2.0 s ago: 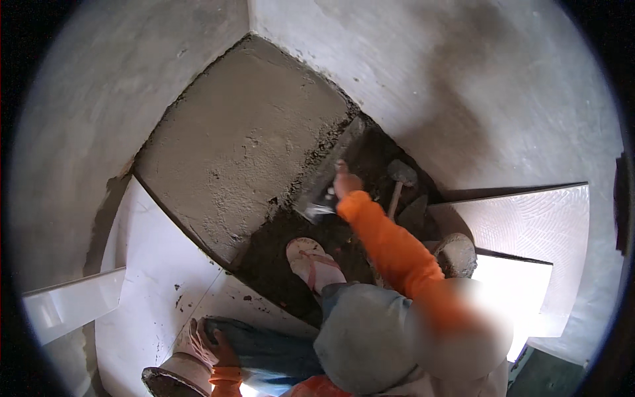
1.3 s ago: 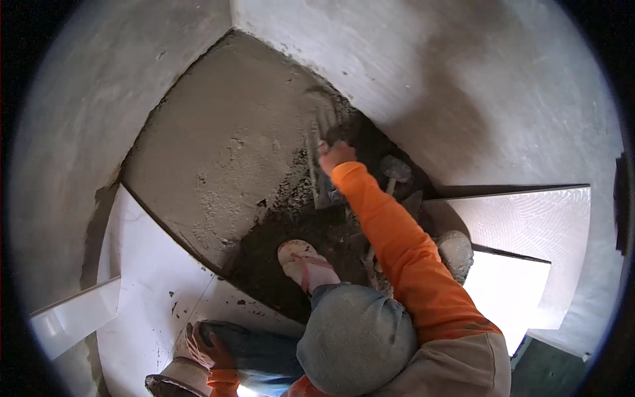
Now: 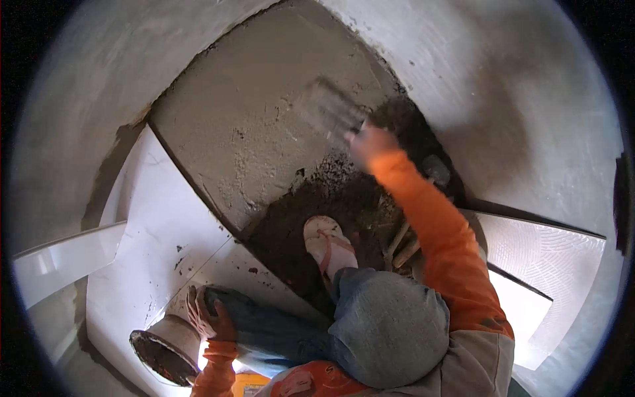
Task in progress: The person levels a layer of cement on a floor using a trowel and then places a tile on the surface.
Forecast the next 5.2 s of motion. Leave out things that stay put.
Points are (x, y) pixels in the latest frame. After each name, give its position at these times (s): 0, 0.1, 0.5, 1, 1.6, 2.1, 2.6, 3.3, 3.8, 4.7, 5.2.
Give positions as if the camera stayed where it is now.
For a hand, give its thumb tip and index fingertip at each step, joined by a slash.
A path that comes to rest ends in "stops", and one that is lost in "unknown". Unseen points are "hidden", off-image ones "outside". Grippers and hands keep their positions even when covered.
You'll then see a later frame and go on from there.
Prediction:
long rectangular cement trowel: (349, 127) (370, 105) (301, 193) (300, 137) (296, 129) (303, 130) (310, 125) (259, 125) (248, 104) (282, 138) (370, 93)
right hand: (347, 136)/(366, 126) (362, 106)/(385, 103) (307, 200)/(324, 187) (310, 146)/(325, 128) (307, 138)/(321, 122) (315, 139)/(325, 121) (324, 134)/(340, 121) (270, 133)/(276, 116) (258, 109)/(270, 91) (285, 143)/(303, 141) (370, 101)/(390, 98)

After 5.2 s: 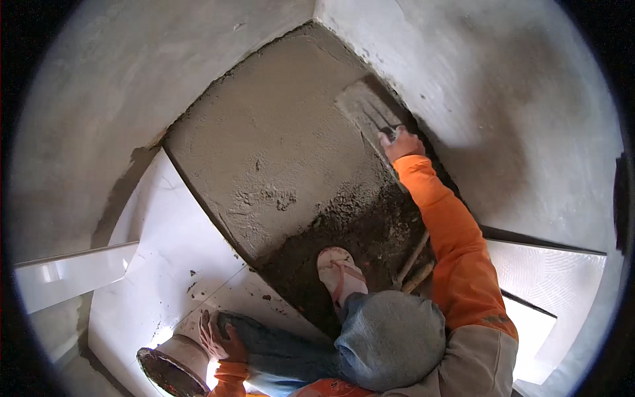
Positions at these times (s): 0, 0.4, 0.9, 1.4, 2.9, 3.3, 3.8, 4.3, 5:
long rectangular cement trowel: (381, 126) (358, 81) (314, 73) (259, 161) (290, 208) (314, 203) (271, 187) (237, 164) (279, 204)
right hand: (382, 134)/(400, 130) (352, 76)/(372, 77) (308, 68)/(327, 64) (252, 167)/(263, 162) (292, 209)/(307, 192) (325, 212)/(329, 190) (283, 194)/(284, 176) (247, 167)/(243, 148) (288, 202)/(288, 184)

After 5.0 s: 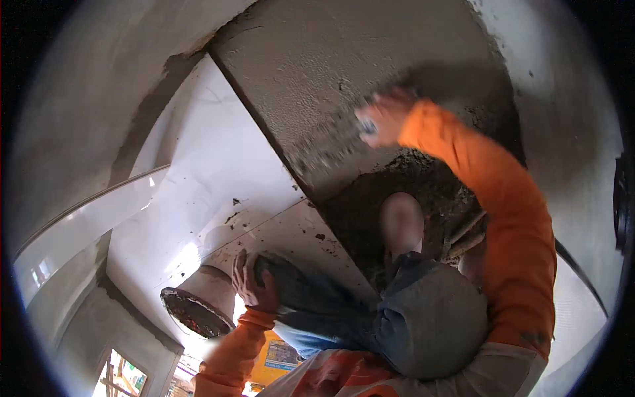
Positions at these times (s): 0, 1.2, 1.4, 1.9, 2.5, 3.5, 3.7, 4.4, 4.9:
long rectangular cement trowel: (352, 134) (472, 212) (471, 198) (444, 203) (429, 161) (340, 146) (414, 76) (430, 44) (346, 84)
left hand: (266, 272)/(255, 255) (260, 280)/(256, 272) (255, 279)/(251, 271) (252, 234)/(257, 224) (258, 237)/(244, 229) unknown
right hand: (364, 133)/(366, 112) (471, 222)/(483, 220) (472, 197)/(482, 200) (449, 207)/(462, 205) (430, 178)/(448, 172) (346, 154)/(366, 144) (417, 92)/(434, 93) (428, 31)/(448, 43) (350, 90)/(366, 85)

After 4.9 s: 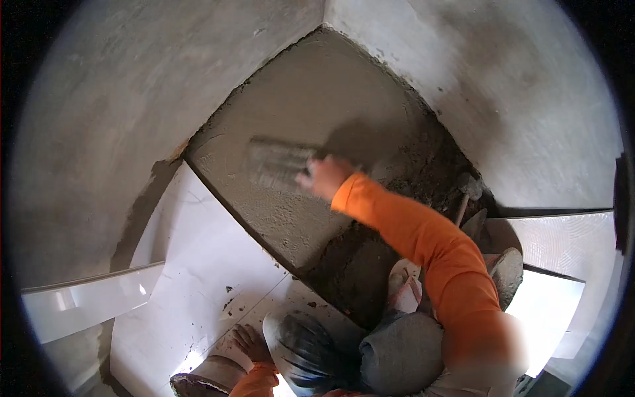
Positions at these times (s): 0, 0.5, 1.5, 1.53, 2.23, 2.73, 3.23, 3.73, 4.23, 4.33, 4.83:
long rectangular cement trowel: (301, 169) (430, 174) (426, 197) (426, 197) (426, 197) (432, 201) (443, 203) (407, 170) (426, 154) (432, 146) (376, 198)
cement-crusted bucket of dry mix: (504, 277) (504, 277) (504, 277) (504, 277) (485, 288) (510, 300) stops
left hand: (259, 331)/(247, 325) (255, 331)/(245, 325) (296, 342)/(277, 328) (300, 340)/(285, 326) (289, 350)/(282, 329) (252, 304)/(232, 299) (252, 311)/(229, 305) (253, 313)/(227, 307) (254, 316)/(228, 309) (256, 314)/(231, 307) (251, 313)/(227, 306)
right hand: (304, 172)/(318, 165) (432, 167)/(450, 169) (458, 315)/(457, 304) (469, 315)/(468, 306) (509, 312)/(510, 314) (435, 222)/(452, 207) (450, 207)/(440, 208) (430, 171)/(418, 178) (437, 154)/(450, 151) (439, 139)/(456, 135) (390, 215)/(398, 200)

